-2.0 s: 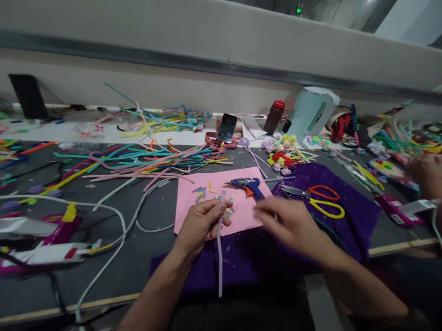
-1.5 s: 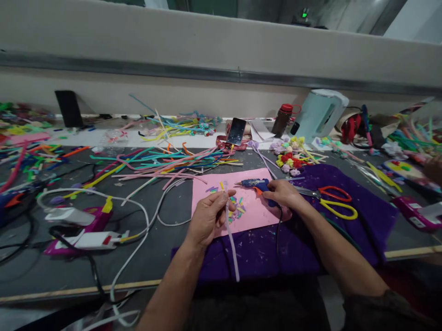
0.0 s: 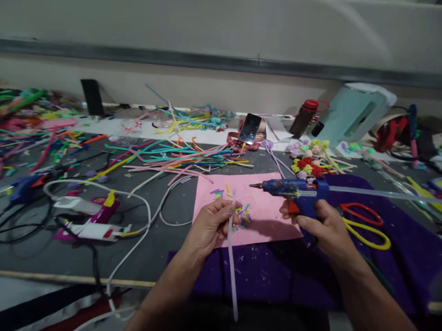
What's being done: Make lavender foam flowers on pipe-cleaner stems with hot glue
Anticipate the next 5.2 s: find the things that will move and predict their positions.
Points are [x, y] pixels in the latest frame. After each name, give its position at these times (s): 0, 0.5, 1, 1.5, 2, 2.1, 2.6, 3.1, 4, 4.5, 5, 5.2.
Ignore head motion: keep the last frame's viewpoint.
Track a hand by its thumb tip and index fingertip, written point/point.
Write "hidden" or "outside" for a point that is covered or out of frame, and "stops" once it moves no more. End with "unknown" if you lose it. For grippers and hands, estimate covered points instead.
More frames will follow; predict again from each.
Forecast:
lavender pipe-cleaner stem: [231, 257] [224, 256] [223, 259] [223, 259] [223, 259] [222, 260] [221, 256] [221, 247] [208, 249] [206, 252] [208, 256] [210, 250]
blue hot glue gun: [298, 191] [285, 202] [283, 202] [281, 204] [281, 205] [280, 205] [289, 201] [281, 194] [270, 202] stops
left hand: [236, 205]/[238, 207] [234, 205]/[240, 209] [234, 206]/[241, 210] [234, 205]/[241, 209] [234, 206]/[241, 209] [234, 206]/[241, 209] [231, 204]/[235, 206] [220, 200]/[225, 202] [210, 202]/[216, 205] [208, 202]/[214, 205] [213, 203]/[220, 206] [213, 203]/[219, 203]
right hand: [295, 216]/[292, 205] [287, 222]/[277, 217] [286, 222]/[280, 220] [284, 224]/[278, 221] [284, 224]/[280, 223] [284, 225]/[279, 223] [291, 217]/[286, 219] [284, 198]/[290, 187] [258, 215]/[254, 215] [226, 205]/[230, 206] [230, 203]/[230, 201] [235, 202]/[233, 198]

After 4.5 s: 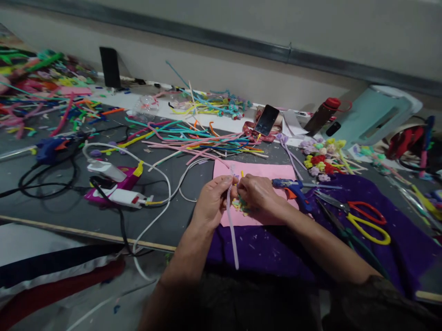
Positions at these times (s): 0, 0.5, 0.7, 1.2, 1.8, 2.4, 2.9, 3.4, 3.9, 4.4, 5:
lavender pipe-cleaner stem: [231, 222] [232, 226] [233, 222] [233, 222] [233, 222] [234, 223] [238, 225] [243, 224] stops
small lavender petal piece: hidden hidden hidden hidden hidden [257, 181] [254, 184] [254, 184] [249, 188] [249, 190] [252, 192]
left hand: [234, 179]/[237, 184] [239, 181]/[243, 185] [238, 181]/[241, 183] [236, 179]/[241, 182] [237, 180]/[243, 184] [240, 181]/[244, 185] [245, 184]/[247, 189] [249, 186]/[248, 190] [250, 188]/[247, 196] [251, 190]/[246, 198] [255, 193]/[250, 201]
right hand: [242, 188]/[244, 190] [252, 184]/[250, 183] [255, 184]/[252, 181] [260, 196]/[256, 198] [252, 200]/[245, 198] [258, 183]/[254, 176] [257, 183]/[259, 184] [258, 185]/[256, 181] [256, 192]/[250, 193] [254, 190]/[254, 194] [256, 194]/[255, 197]

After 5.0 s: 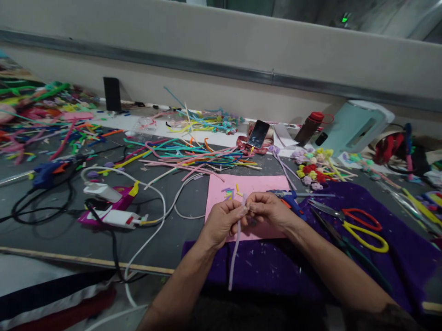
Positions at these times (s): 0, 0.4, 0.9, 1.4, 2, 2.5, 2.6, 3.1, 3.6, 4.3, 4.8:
lavender pipe-cleaner stem: [238, 242] [233, 249] [230, 255] [226, 255] [217, 251] [217, 251] [217, 251] [231, 250] [242, 241] [226, 235] [228, 235]
small lavender petal piece: [246, 206] [245, 203] [256, 198] [257, 196] [253, 203] [253, 204] [253, 204] hidden hidden hidden hidden
left hand: [249, 207]/[244, 215] [245, 205]/[242, 219] [245, 208]/[247, 215] [247, 212]/[248, 220] [247, 213]/[248, 222] [248, 213]/[248, 222] [247, 213]/[249, 222] [242, 205]/[244, 211] [245, 206]/[245, 203] [238, 203]/[236, 206] [238, 203]/[237, 207]
right hand: [250, 208]/[249, 210] [250, 206]/[248, 205] [260, 199]/[259, 201] [262, 195]/[260, 197] [260, 205]/[256, 205] [259, 206]/[254, 207] [259, 206]/[254, 207] [257, 198]/[257, 206] [239, 218]/[244, 230] [264, 223]/[257, 222] [255, 216]/[249, 213]

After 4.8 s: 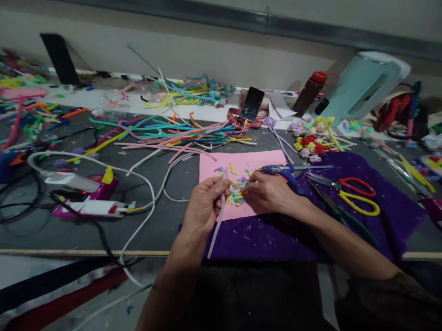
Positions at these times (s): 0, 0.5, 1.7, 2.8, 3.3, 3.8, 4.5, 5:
lavender pipe-cleaner stem: [220, 217] [220, 216] [218, 217] [215, 215] [213, 215] stops
left hand: [229, 183]/[228, 187] [229, 182]/[228, 186] [227, 184]/[226, 186] [218, 181]/[219, 184] [215, 181]/[215, 182] [213, 181]/[213, 184] stops
right hand: [250, 194]/[243, 192] [253, 196]/[248, 195] [254, 188]/[246, 185] [260, 197]/[255, 196] [237, 199]/[234, 197] [253, 191]/[257, 194] [246, 188]/[244, 189] [231, 186]/[226, 185]

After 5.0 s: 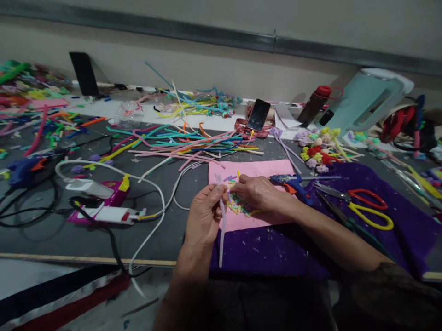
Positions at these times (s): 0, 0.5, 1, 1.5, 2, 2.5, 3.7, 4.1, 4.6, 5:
lavender pipe-cleaner stem: [223, 223] [225, 223] [226, 224] [230, 222] [233, 223] [234, 224] stops
left hand: [224, 190]/[224, 193] [227, 190]/[225, 192] [229, 190]/[229, 193] [232, 191]/[231, 194] [237, 192]/[235, 194] [239, 192]/[237, 194] [239, 192]/[237, 196] stops
right hand: [241, 195]/[236, 193] [278, 180]/[277, 185] [279, 191]/[271, 192] [277, 208]/[269, 206] [285, 199]/[278, 198] [266, 210]/[263, 207] [261, 188]/[260, 188] [265, 186]/[261, 184] [274, 186]/[272, 184] [263, 203]/[256, 205]

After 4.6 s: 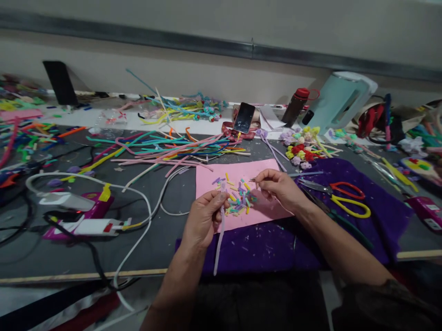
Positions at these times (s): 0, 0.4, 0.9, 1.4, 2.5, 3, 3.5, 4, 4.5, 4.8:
lavender pipe-cleaner stem: [222, 229] [221, 228] [222, 227] [222, 227] [221, 228] [221, 227] [221, 228] [224, 234] [231, 241] [233, 240]
small lavender petal piece: hidden hidden hidden hidden hidden hidden [248, 195] [248, 195] [240, 200] [239, 202]
left hand: [228, 195]/[227, 200] [226, 195]/[226, 199] [226, 195]/[226, 197] [225, 195]/[226, 197] [225, 195]/[225, 197] [225, 195]/[225, 197] [225, 196]/[225, 196] [231, 198]/[230, 205] [238, 201]/[236, 208] [239, 201]/[237, 210]
right hand: [258, 185]/[257, 184] [250, 203]/[243, 206] [268, 194]/[262, 194] [267, 197]/[259, 195] [256, 201]/[253, 202] [266, 194]/[264, 197] [255, 194]/[252, 196] [252, 194]/[251, 195] [246, 202]/[242, 200] [246, 205]/[242, 204]

